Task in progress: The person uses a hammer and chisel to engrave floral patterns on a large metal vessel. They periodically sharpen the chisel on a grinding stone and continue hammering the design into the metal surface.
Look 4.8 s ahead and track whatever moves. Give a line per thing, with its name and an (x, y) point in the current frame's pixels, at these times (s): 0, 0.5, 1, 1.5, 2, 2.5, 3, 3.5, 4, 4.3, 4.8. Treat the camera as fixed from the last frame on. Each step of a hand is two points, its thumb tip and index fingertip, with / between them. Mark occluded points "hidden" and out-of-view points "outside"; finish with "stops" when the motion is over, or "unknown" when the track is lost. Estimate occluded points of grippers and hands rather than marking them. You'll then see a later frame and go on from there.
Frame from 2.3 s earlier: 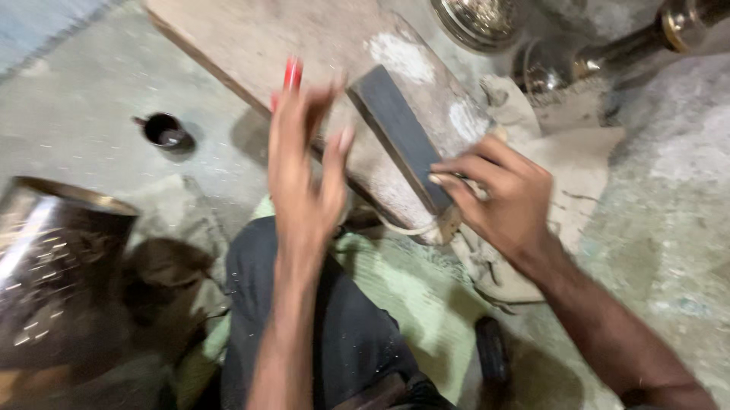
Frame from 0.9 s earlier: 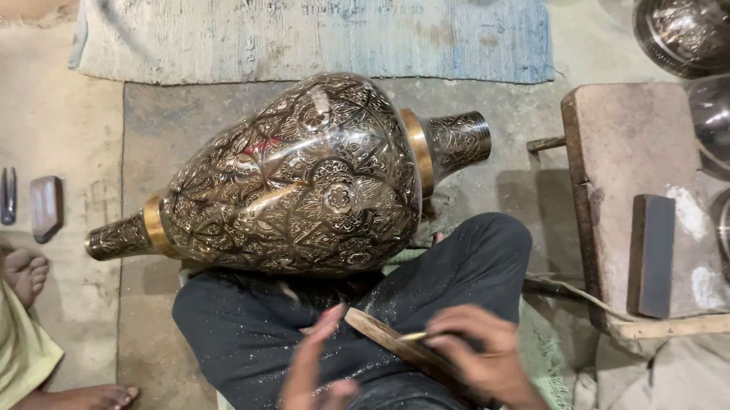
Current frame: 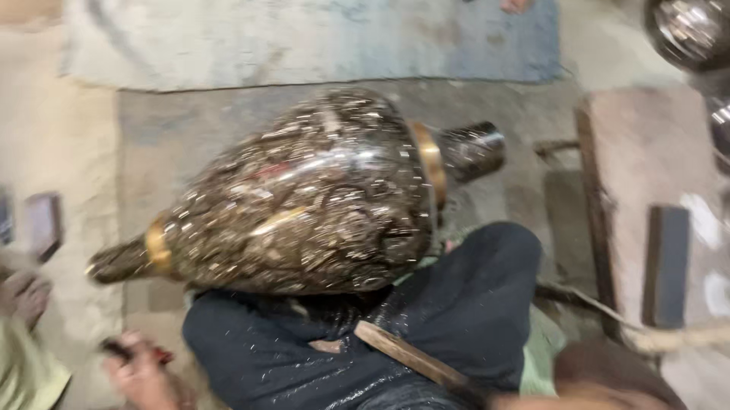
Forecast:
large engraved metal vase: (306, 196) (305, 218) (306, 211) (304, 202) (289, 208) stops
wooden stick mallet: (422, 362) (422, 362) (422, 362) (422, 362) (422, 362) (415, 367) (467, 359) (530, 210) (451, 171) (431, 181) (343, 225)
small dark metal chisel: (120, 351) (71, 298) (85, 322) (98, 343) (110, 363) (137, 314) (242, 244) (325, 220) (323, 221) (320, 223) (331, 234)
left hand: (131, 334)/(137, 337) (20, 284)/(74, 252) (43, 245)/(92, 242) (33, 249)/(81, 241) (119, 344)/(112, 346) (166, 316)/(141, 300) (284, 241)/(251, 222) (350, 218)/(321, 204) (350, 216)/(312, 206) (348, 214)/(314, 207) (347, 226)/(331, 223)

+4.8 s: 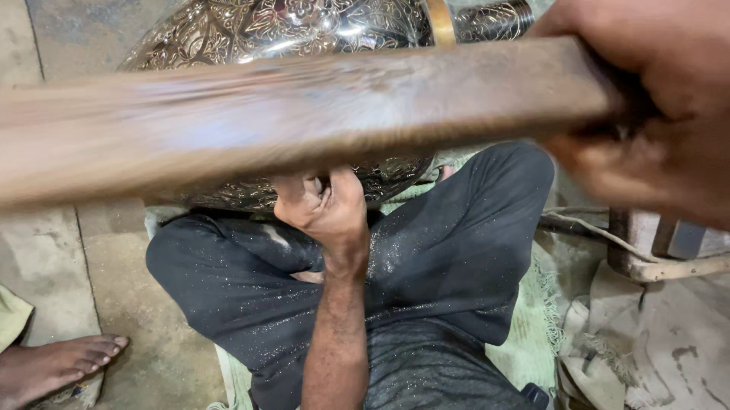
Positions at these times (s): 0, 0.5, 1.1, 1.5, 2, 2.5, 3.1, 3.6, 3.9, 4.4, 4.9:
wooden stick mallet: hidden hidden hidden hidden hidden (331, 101) (329, 142) (328, 138) (339, 133) (356, 112) (349, 98)
small dark metal chisel: (317, 160) (328, 174) hidden hidden hidden (336, 131) hidden hidden hidden hidden hidden
left hand: (336, 152)/(316, 146) (334, 161)/(336, 157) (330, 161)/(329, 163) (335, 156)/(326, 153) (339, 149)/(330, 141) (351, 132)/(341, 116) (359, 139)/(351, 131) (358, 139)/(355, 136) (361, 139)/(358, 133) (349, 135)/(357, 126) (356, 128)/(341, 110)
right hand: (550, 115)/(537, 62) (513, 112)/(506, 66) (518, 101)/(510, 59) (513, 98)/(491, 54) (516, 96)/(500, 62) (545, 93)/(544, 58) (541, 94)/(527, 67) (527, 98)/(521, 64) (526, 94)/(512, 64) (540, 100)/(533, 63) (546, 90)/(545, 69)

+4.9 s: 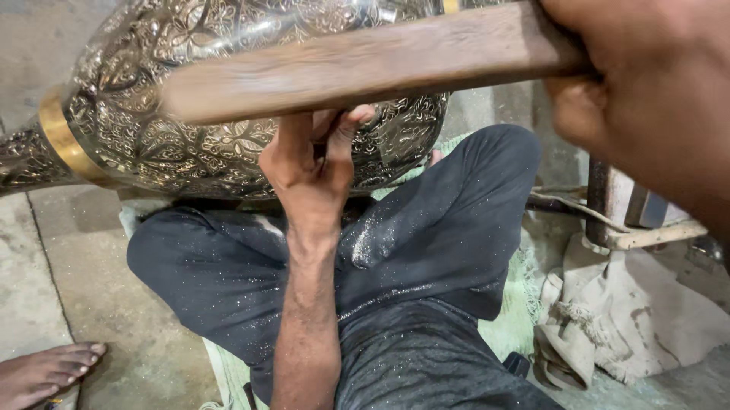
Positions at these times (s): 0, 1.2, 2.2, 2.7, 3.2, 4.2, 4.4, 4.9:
wooden stick mallet: (394, 63) (354, 64) (528, 91) (577, 91) (548, 87) (495, 100) (528, 90) (536, 97)
small dark metal chisel: hidden hidden (417, 86) (420, 84) (423, 94) (432, 97) (434, 97) (446, 119)
left hand: (349, 108)/(334, 88) (302, 108)/(233, 87) (401, 108)/(421, 63) (401, 105)/(416, 67) (395, 111)/(422, 68) (387, 112)/(432, 89) (380, 96)/(444, 83) (401, 105)/(456, 94)
right hand: (556, 69)/(556, 46) (528, 107)/(543, 74) (584, 167)/(597, 119) (583, 165)/(592, 143) (571, 163)/(587, 146) (577, 156)/(593, 145) (572, 164)/(589, 151) (552, 183)/(585, 156)

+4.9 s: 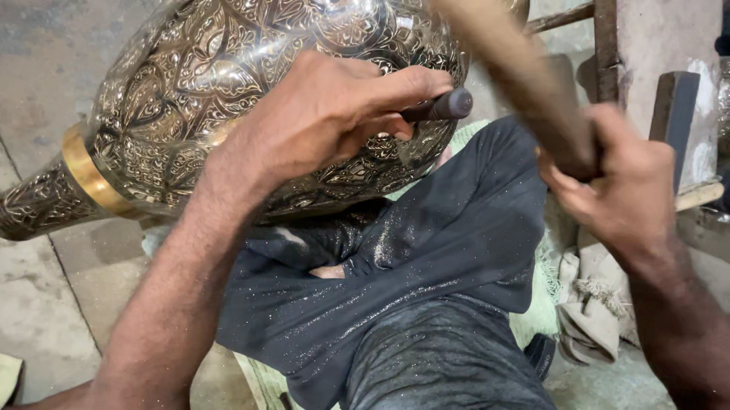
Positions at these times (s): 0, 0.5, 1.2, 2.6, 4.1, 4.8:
wooden stick mallet: (525, 77) (505, 111) (564, 108) (518, 94) (487, 48) (503, 32)
small dark metal chisel: (436, 108) (427, 117) (439, 120) (437, 111) (365, 70) (327, 73)
left hand: (390, 100)/(443, 83) (392, 98)/(439, 94) (397, 111)/(428, 116) (397, 108)/(453, 87) (350, 98)/(353, 53) (343, 96)/(322, 43)
right hand: (549, 162)/(579, 132) (544, 170)/(559, 157) (543, 171)/(554, 152) (555, 149)/(573, 132) (582, 120)/(589, 74) (587, 86)/(587, 46)

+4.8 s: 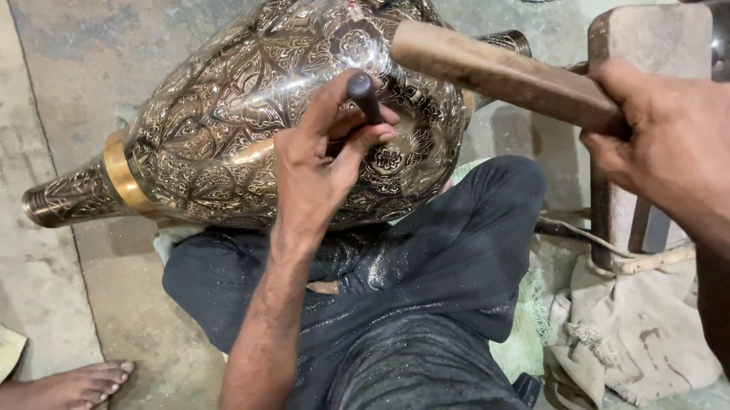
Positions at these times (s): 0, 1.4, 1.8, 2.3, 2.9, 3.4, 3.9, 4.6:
wooden stick mallet: (519, 80) (588, 33) (448, 54) (423, 47) (388, 27) (390, 32) (377, 84) (401, 5)
small dark metal chisel: (366, 100) (368, 108) (369, 113) (362, 108) (362, 108) (362, 100) (356, 103) (347, 108)
left hand: (377, 120)/(367, 76) (366, 130)/(368, 88) (385, 138)/(372, 105) (374, 131)/(364, 97) (375, 131)/(362, 95) (372, 126)/(362, 102) (365, 126)/(357, 96) (355, 123)/(346, 93)
right hand: (589, 132)/(591, 98) (584, 94)/(574, 58) (566, 85)/(545, 55) (538, 80)/(546, 38) (517, 65)/(499, 15) (545, 66)/(529, 36) (529, 72)/(514, 38) (521, 67)/(500, 24)

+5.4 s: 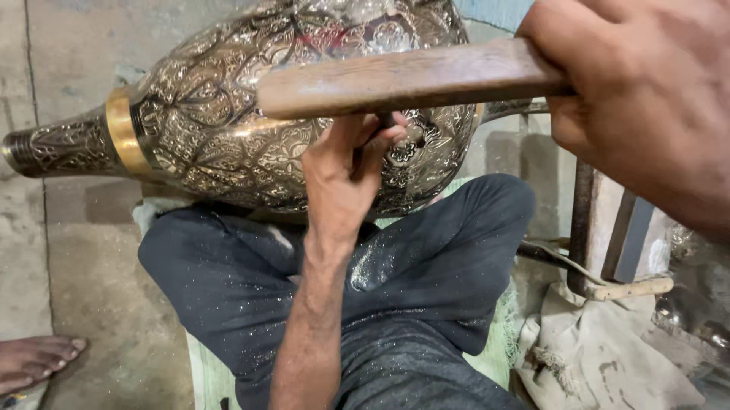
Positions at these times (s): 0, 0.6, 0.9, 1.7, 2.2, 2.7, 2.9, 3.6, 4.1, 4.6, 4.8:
wooden stick mallet: (422, 77) (421, 69) (394, 90) (386, 98) (303, 96) (361, 109) (276, 75) (364, 80) (310, 129) (370, 119) (362, 128)
small dark metal chisel: (383, 118) (375, 112) (372, 118) (364, 137) (349, 132) (346, 136) (345, 137) (341, 136) hidden hidden hidden
left hand: (390, 120)/(389, 104) (382, 119)/(382, 110) (379, 122)/(377, 117) (375, 142)/(358, 115) (372, 138)/(362, 128) (369, 145)/(347, 119) (366, 146)/(353, 132) (358, 143)/(354, 127) (362, 147)/(353, 140) (364, 151)/(350, 140) (360, 152)/(354, 145)
right hand: (546, 72)/(538, 40) (544, 85)/(533, 44) (542, 87)/(529, 40) (524, 79)/(513, 44) (499, 79)/(491, 47) (509, 40)/(497, 33) (529, 84)/(486, 42) (515, 99)/(496, 16) (509, 42)/(507, 32) (511, 51)/(516, 52) (509, 65)/(501, 57)

